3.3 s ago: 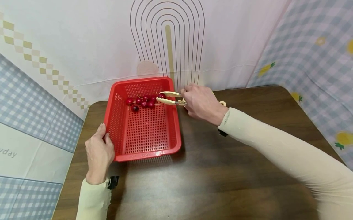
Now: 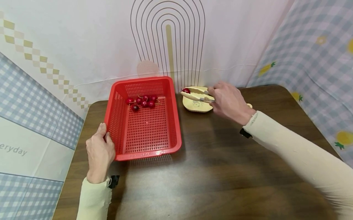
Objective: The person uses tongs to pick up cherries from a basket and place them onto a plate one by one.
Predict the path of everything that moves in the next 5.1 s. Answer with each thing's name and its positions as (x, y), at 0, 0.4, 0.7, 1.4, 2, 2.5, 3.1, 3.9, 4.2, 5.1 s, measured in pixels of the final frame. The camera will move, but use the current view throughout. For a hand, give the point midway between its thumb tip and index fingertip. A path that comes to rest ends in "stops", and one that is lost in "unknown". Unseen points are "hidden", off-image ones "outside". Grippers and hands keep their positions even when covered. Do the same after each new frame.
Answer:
red cherry: (186, 91) (189, 93) (190, 95) (191, 98) (191, 99) (192, 101) (194, 102) stops

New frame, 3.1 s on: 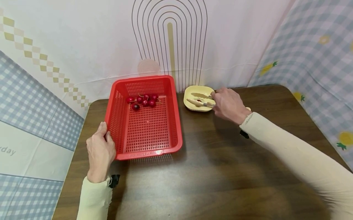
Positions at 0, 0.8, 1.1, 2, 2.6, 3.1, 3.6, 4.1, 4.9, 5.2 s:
yellow kitchen tongs: (210, 101) (208, 98) (207, 96) (205, 91) (201, 88) (196, 89) (191, 89) (185, 91) (178, 93) (176, 94)
right hand: (216, 104) (214, 100) (214, 98) (213, 93) (209, 91) (203, 91) (198, 91) (191, 93) (184, 95) (183, 97)

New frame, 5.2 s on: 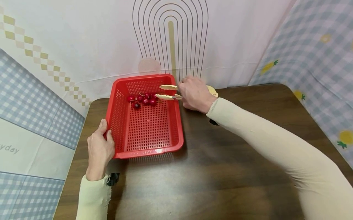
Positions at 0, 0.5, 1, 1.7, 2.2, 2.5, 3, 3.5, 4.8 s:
yellow kitchen tongs: (176, 93) (175, 92) (171, 94) (167, 97) (164, 99) (163, 99) (161, 101) (160, 101) (164, 100)
right hand: (184, 96) (182, 94) (177, 95) (174, 99) (172, 100) (170, 99) (168, 100) (166, 100) (170, 98)

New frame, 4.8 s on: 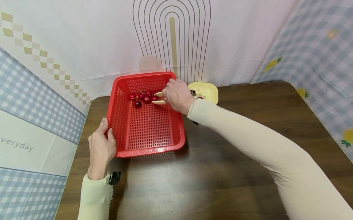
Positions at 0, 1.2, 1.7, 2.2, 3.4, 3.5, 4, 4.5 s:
yellow kitchen tongs: (165, 98) (173, 95) (176, 94) (178, 95) (185, 94) (185, 94) (189, 93) (193, 93)
red cherry: (155, 99) (158, 97) (159, 95) (161, 95) (163, 94) (164, 94) (167, 92) (170, 91)
right hand: (171, 97) (179, 97) (183, 95) (186, 96) (191, 92) (192, 92) (195, 92) (198, 94)

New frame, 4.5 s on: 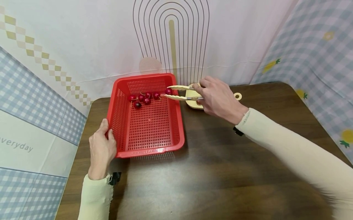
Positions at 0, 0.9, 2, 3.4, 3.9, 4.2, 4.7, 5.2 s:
yellow kitchen tongs: (192, 94) (203, 92) (214, 95) (214, 101) (213, 99) (212, 98) (211, 95) (208, 93)
red cherry: (169, 92) (177, 88) (191, 90) (200, 98) stops
right hand: (197, 95) (207, 91) (218, 96) (217, 102) (217, 99) (216, 97) (215, 95) (213, 93)

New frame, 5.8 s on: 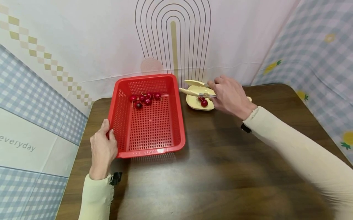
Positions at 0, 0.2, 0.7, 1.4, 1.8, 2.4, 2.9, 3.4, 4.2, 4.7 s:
yellow kitchen tongs: (207, 91) (205, 91) (200, 90) (191, 89) (187, 88) (185, 88) (182, 88) (180, 88) (176, 89) (173, 90)
right hand: (212, 91) (210, 91) (205, 90) (197, 90) (194, 90) (191, 89) (188, 87) (185, 89) (183, 90) (179, 91)

